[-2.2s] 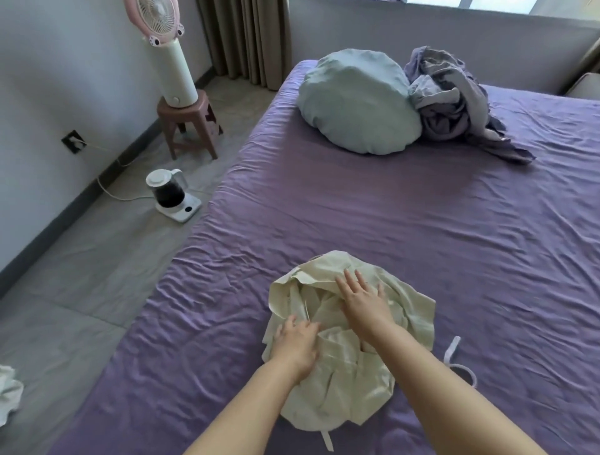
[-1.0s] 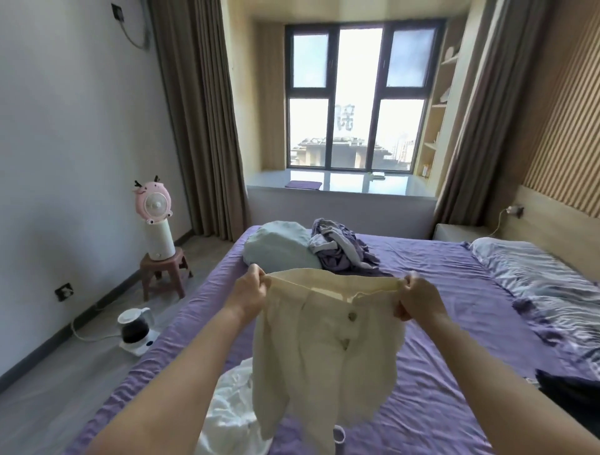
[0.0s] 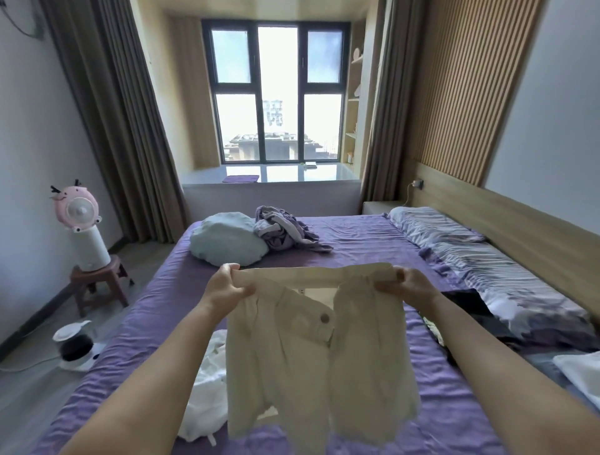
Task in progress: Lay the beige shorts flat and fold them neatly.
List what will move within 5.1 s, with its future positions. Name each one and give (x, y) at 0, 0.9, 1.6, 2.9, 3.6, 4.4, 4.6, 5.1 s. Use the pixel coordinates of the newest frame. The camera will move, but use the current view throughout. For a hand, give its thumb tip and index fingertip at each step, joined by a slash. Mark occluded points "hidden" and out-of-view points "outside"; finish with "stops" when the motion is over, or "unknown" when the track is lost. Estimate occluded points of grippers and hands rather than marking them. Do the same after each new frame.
beige buttoned shorts: (319, 355) (392, 366) (361, 388) (350, 384) (349, 392) (352, 404) (351, 399) (351, 398)
left hand: (254, 288)/(239, 266) (313, 315)/(315, 303) (297, 343)/(301, 333) (333, 347)/(328, 350) (353, 391)/(353, 392) (352, 397)/(352, 396) (354, 408)/(352, 397) (347, 368)/(347, 372)
right hand: (375, 287)/(375, 281) (424, 312)/(424, 311) (389, 346)/(386, 341) (360, 347)/(357, 346) (354, 379)/(360, 367) (351, 418)/(360, 390) (350, 402)/(360, 376) (348, 403)/(360, 375)

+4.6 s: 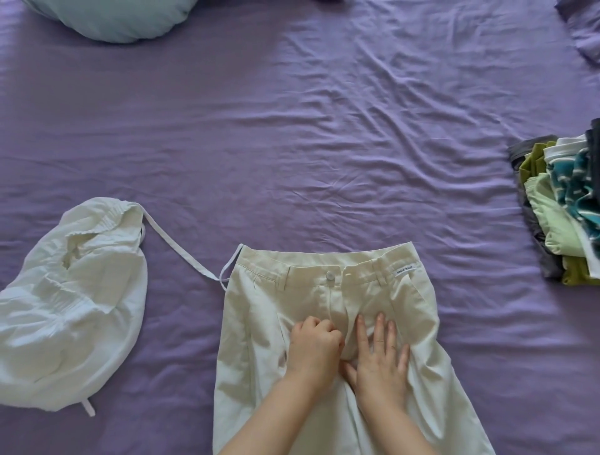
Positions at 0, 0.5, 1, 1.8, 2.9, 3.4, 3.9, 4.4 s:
left hand: (342, 373)/(340, 364) (340, 304)/(338, 308) (333, 265)/(332, 266) (334, 264)/(332, 253) (343, 263)/(328, 272) (339, 261)/(339, 271) (347, 277)/(343, 276) (271, 265)/(245, 239)
right hand: (336, 352)/(364, 313) (334, 353)/(365, 314) (333, 353)/(365, 312) (348, 269)/(344, 254) (346, 269)/(345, 262) (344, 276)/(345, 258) (351, 269)/(352, 257) (382, 266)/(408, 239)

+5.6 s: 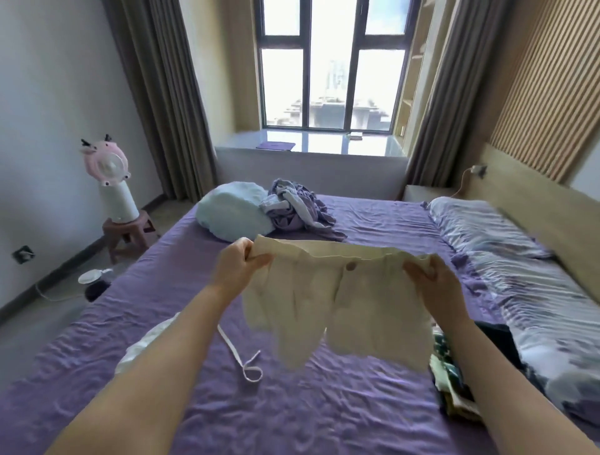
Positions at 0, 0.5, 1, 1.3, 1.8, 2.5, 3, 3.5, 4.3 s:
beige buttoned shorts: (336, 302) (323, 307) (287, 314) (283, 301) (267, 324) (267, 314) (283, 344) (298, 330) outside
left hand: (272, 256)/(255, 260) (232, 194)/(223, 203) (227, 197)/(213, 205) (264, 204)/(259, 215) (294, 215)/(298, 233) (256, 215)/(265, 225) (296, 251)/(292, 204) (290, 218)/(276, 226) (256, 366)/(248, 377)
right hand: (406, 265)/(428, 278) (413, 201)/(424, 209) (380, 220)/(385, 227) (320, 218)/(338, 217) (287, 243)/(287, 224) (305, 273)/(319, 246) (280, 272)/(294, 247) (332, 328)/(340, 321) (357, 418)/(385, 423)

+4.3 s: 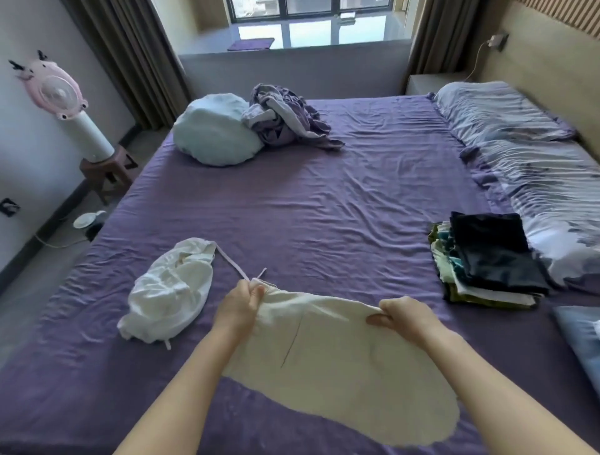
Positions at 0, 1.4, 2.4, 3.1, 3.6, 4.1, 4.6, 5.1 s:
beige buttoned shorts: (345, 361) (326, 369) (325, 361) (325, 363) (317, 342) (356, 365) (361, 365) (406, 359)
left hand: (259, 282)/(252, 293) (362, 316)/(374, 308) (329, 356)/(318, 334) (262, 349)/(230, 330) (281, 312)/(301, 307) (345, 358)/(342, 338) (351, 369)/(321, 333) (377, 350)/(372, 335)
right hand: (366, 316)/(395, 318) (391, 338)/(392, 336) (346, 367)/(351, 336) (276, 370)/(286, 340) (288, 346)/(298, 311) (392, 374)/(395, 367) (391, 376)/(402, 376) (440, 347)/(437, 349)

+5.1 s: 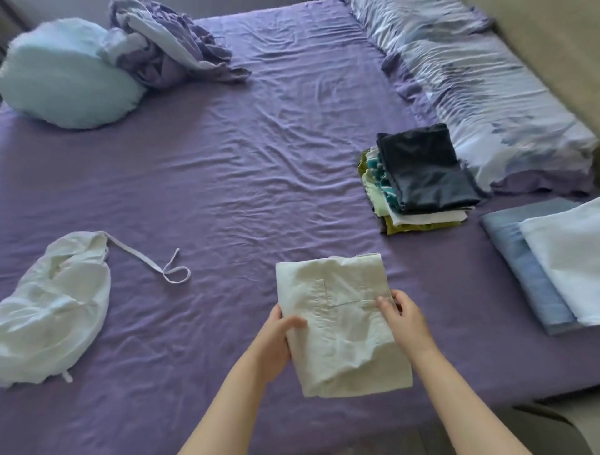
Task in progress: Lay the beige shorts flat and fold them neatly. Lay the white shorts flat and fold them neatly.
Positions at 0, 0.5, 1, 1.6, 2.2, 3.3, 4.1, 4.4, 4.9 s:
beige buttoned shorts: (342, 324) (540, 250) outside outside outside stops
left hand: (309, 323)/(304, 303) (502, 265)/(482, 210) outside outside/(569, 239) (578, 299)/(532, 287) outside outside outside (55, 304)/(61, 291)
right hand: (378, 297)/(376, 299) outside outside outside outside/(593, 260) outside (43, 366)/(56, 361) (62, 306)/(70, 302) (79, 251)/(74, 237)

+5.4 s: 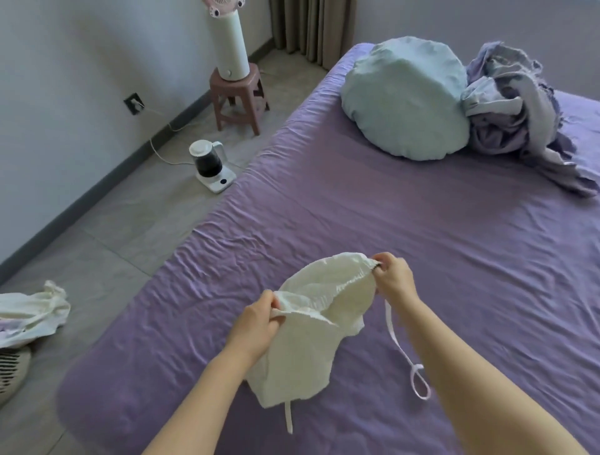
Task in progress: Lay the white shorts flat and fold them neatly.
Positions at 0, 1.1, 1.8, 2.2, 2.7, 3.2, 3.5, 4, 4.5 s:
white drawstring shorts: (309, 324) outside outside outside outside outside outside outside outside
right hand: (379, 268)/(369, 262) outside unknown

